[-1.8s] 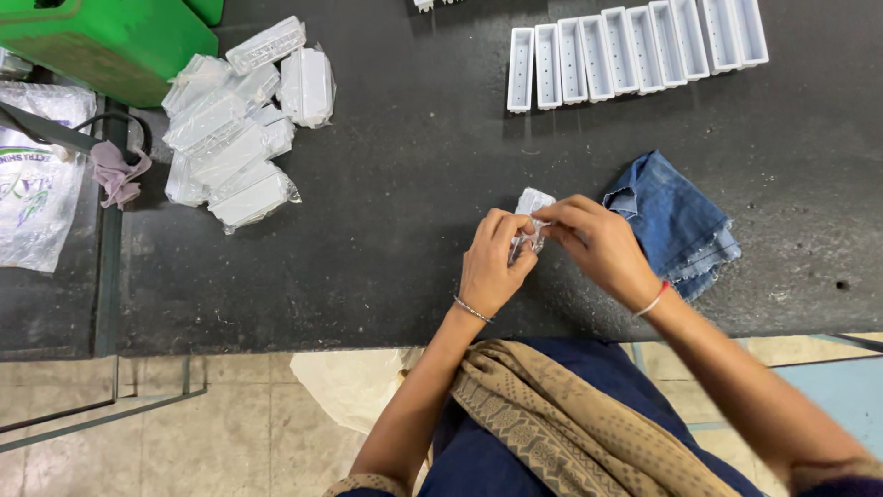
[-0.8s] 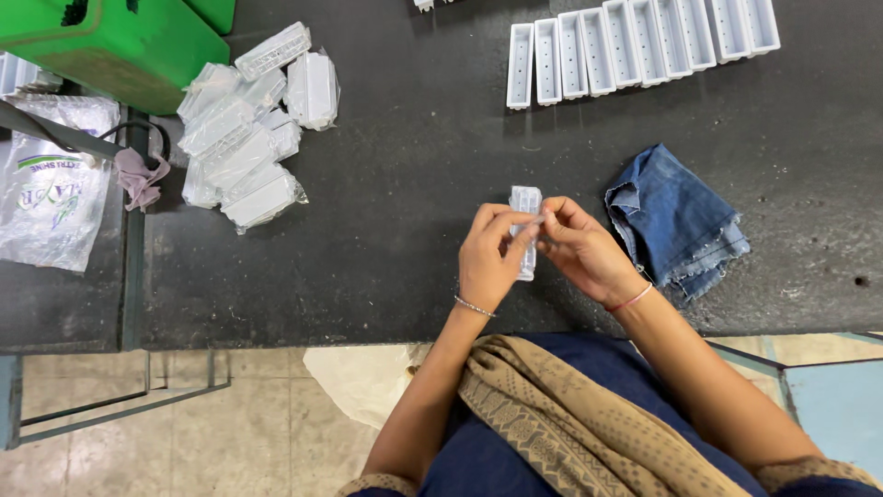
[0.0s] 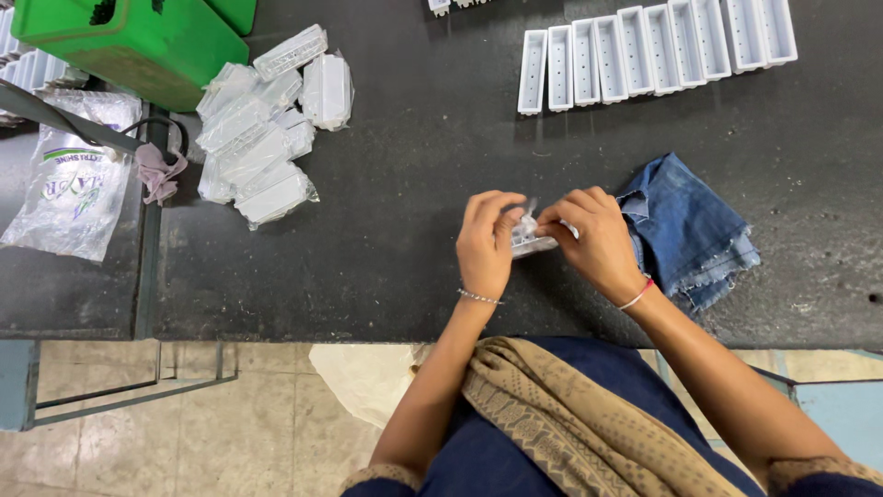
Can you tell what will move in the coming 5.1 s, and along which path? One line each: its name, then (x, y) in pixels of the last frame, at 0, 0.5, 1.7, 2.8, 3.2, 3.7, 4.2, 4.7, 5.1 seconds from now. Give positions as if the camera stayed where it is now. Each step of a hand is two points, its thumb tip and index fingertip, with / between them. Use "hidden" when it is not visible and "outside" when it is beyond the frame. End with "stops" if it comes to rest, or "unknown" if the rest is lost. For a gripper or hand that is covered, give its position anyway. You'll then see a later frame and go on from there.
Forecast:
left hand: (517, 207)/(519, 201) (516, 229)/(516, 227) (511, 222)/(516, 225) (519, 227)/(514, 232) (521, 229)/(524, 215) (490, 214)/(484, 211) (534, 227)/(522, 209) (528, 213)/(529, 202) (523, 217)/(516, 198)
right hand: (541, 230)/(545, 223) (549, 230)/(554, 227) (552, 238)/(547, 240) (536, 246)/(547, 222) (545, 238)/(550, 230) (563, 234)/(569, 229) (553, 211)/(561, 198) (549, 217)/(552, 208) (550, 213)/(555, 205)

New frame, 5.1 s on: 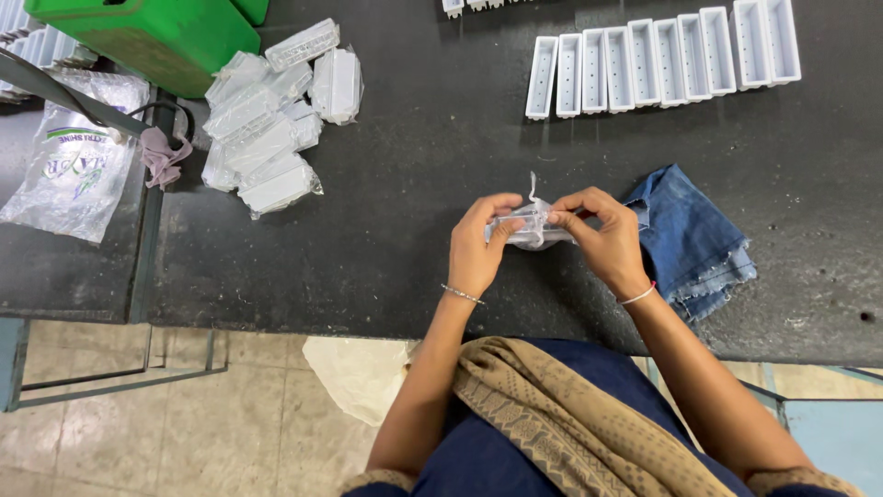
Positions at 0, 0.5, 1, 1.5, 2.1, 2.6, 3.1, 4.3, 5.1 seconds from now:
clear plastic wrapper: (533, 225) (530, 213) (524, 218) (522, 206) (495, 198) (470, 212) (542, 212) (520, 236) (417, 305)
white plastic tray: (533, 228) (529, 223) (524, 220) (507, 222) (553, 214) (847, 79) (821, 32) stops
white plastic tray: hidden hidden hidden (501, 227) (462, 227) (458, 249) (507, 238) (657, 150) (840, 35)
left hand: (525, 220)/(519, 201) (484, 202)/(477, 202) (498, 212)/(509, 208) (492, 244)/(455, 188) (457, 216)/(447, 198) (428, 230)/(447, 217) (471, 217)/(485, 203) (470, 215)/(470, 210) (396, 309)/(409, 294)
right hand: (552, 217)/(557, 210) (581, 208)/(589, 205) (532, 192)/(524, 186) (540, 241)/(497, 180) (574, 221)/(585, 195) (842, 91)/(869, 94) (723, 107)/(722, 106) (666, 170)/(670, 140) outside

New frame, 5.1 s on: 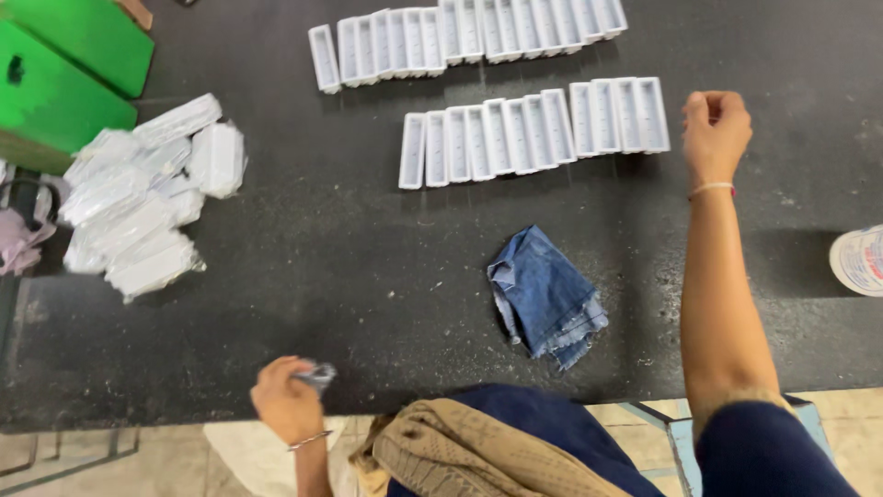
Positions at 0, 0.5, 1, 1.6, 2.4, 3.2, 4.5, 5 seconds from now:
clear plastic wrapper: (110, 189) (110, 189) (110, 189) (110, 189) (131, 188) (321, 293) (405, 321) (403, 319)
white plastic tray: hidden hidden hidden hidden (128, 179) (328, 278) (406, 321) (404, 320)
white plastic tray: hidden hidden hidden hidden (143, 196) (327, 306) hidden hidden
left hand: (293, 383)/(306, 366) (218, 453)/(222, 443) (287, 411)/(261, 406) (265, 367)/(245, 364) (282, 362)/(274, 361) (135, 460)/(102, 468) (398, 333)/(388, 313) (382, 319)/(380, 319)
right hand: (690, 91)/(687, 99) (419, 198)/(413, 177) unknown

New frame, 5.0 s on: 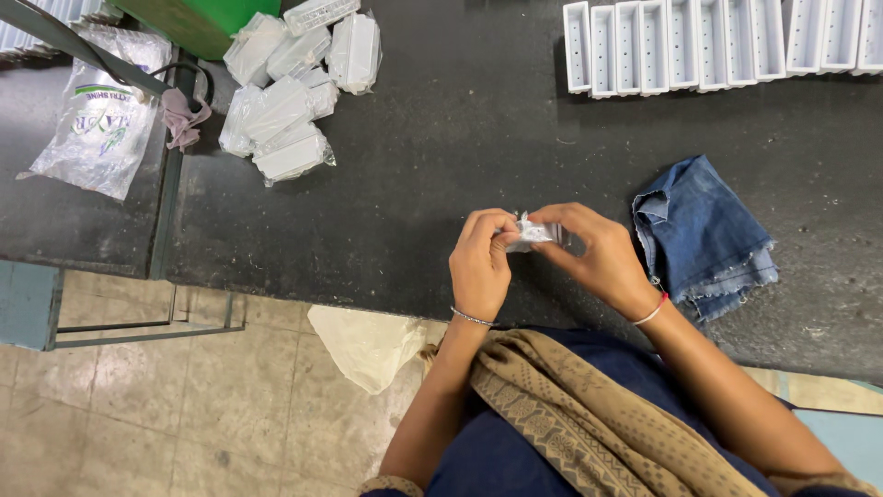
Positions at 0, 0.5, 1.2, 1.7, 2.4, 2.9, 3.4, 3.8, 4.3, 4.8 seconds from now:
clear plastic wrapper: (531, 232) (531, 239) (514, 229) (529, 254) (542, 267) (549, 264) (554, 272) (527, 253) (508, 215) (516, 215)
white plastic tray: (531, 233) (531, 240) (524, 239) (541, 257) (553, 269) (558, 270) (601, 245) (570, 264) (585, 229) (569, 177)
white plastic tray: hidden hidden (504, 229) (515, 260) (525, 273) (529, 276) (514, 270) (492, 248) (472, 230) (487, 228)
left hand: (510, 228)/(508, 227) (498, 219)/(498, 223) (496, 211)/(487, 209) (517, 213)/(511, 222) (503, 213)/(527, 238) (502, 212)/(541, 238) (482, 212)/(535, 236) (499, 216)/(505, 210) (442, 187)/(461, 189) (450, 195)/(469, 189)
right hand: (542, 245)/(537, 218) (539, 252)/(534, 228) (533, 230)/(535, 190) (535, 222)/(538, 222) (562, 216)/(544, 233) (572, 216)/(544, 231) (592, 205)/(555, 223) (549, 253)/(530, 227) (565, 227)/(567, 195) (515, 203)/(518, 184)

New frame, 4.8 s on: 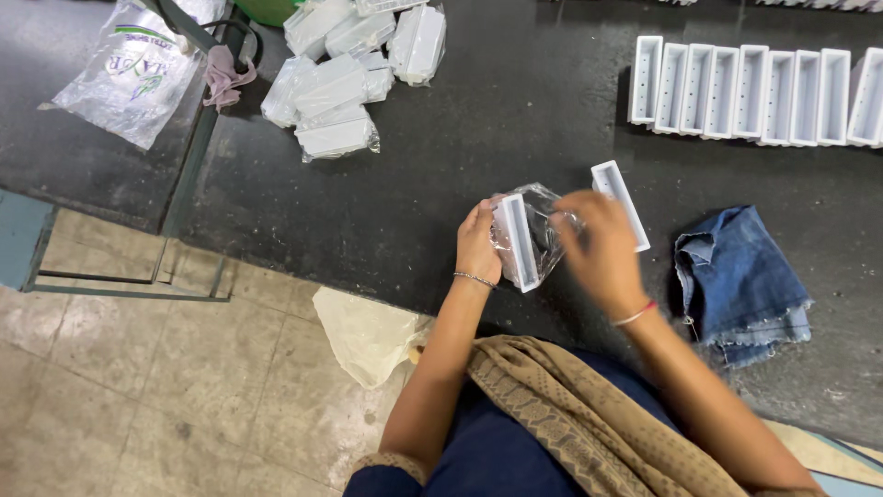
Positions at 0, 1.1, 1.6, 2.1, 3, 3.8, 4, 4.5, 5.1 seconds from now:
clear plastic wrapper: (535, 232) (468, 262) (472, 264) (434, 253) hidden hidden hidden hidden hidden
white plastic tray: (621, 206) (597, 182) (628, 63) stops
white plastic tray: (519, 242) (568, 190) (602, 65) stops
plastic-wrapped pack of white trays: (337, 133) (337, 133) (337, 133) (337, 133) (337, 133) (337, 133) (337, 133) (348, 134) (498, 238)
left hand: (485, 202)/(504, 199) (443, 232)/(446, 222) (444, 237)/(452, 227) (415, 237)/(411, 237) (371, 307)/(375, 307) (459, 251)/(460, 248) (454, 261)/(456, 257) (393, 296)/(393, 283) (310, 271)/(300, 261)
right hand: (560, 222)/(567, 204) (569, 218)/(573, 172) (581, 95)/(597, 43) (446, 251)/(437, 229) (441, 289)/(434, 283) (405, 249)/(400, 246) (361, 170)/(353, 150) (379, 155)/(366, 129) (520, 277)/(522, 247)

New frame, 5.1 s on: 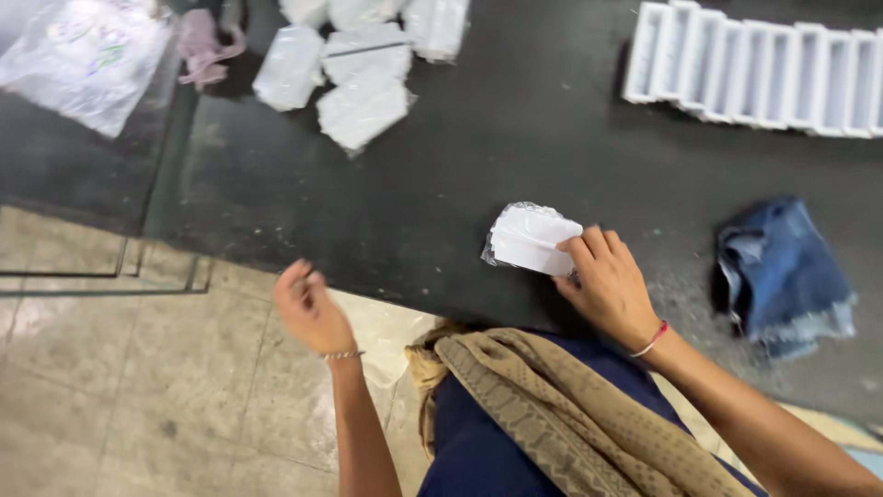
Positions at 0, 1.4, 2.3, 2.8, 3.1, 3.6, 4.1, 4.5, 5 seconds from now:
plastic-wrapped pack of white trays: (534, 239) (624, 262) (615, 261) (627, 258) (632, 259) (628, 257) (629, 248) (653, 250) (649, 252)
left hand: (322, 276)/(311, 266) (620, 266)/(619, 254) (609, 249)/(606, 243) (609, 241)/(612, 237) (617, 238)/(623, 238) (619, 255)/(608, 252) (595, 244)/(580, 236) (634, 259)/(643, 261) (627, 275)/(629, 270)
right hand: (558, 280)/(561, 249) (652, 272)/(639, 254) (635, 267)/(639, 251) (650, 258)/(644, 242) (650, 252)/(644, 241) (652, 250)/(656, 244) (680, 238)/(684, 238) (667, 244)/(675, 222) (688, 220)/(694, 207)

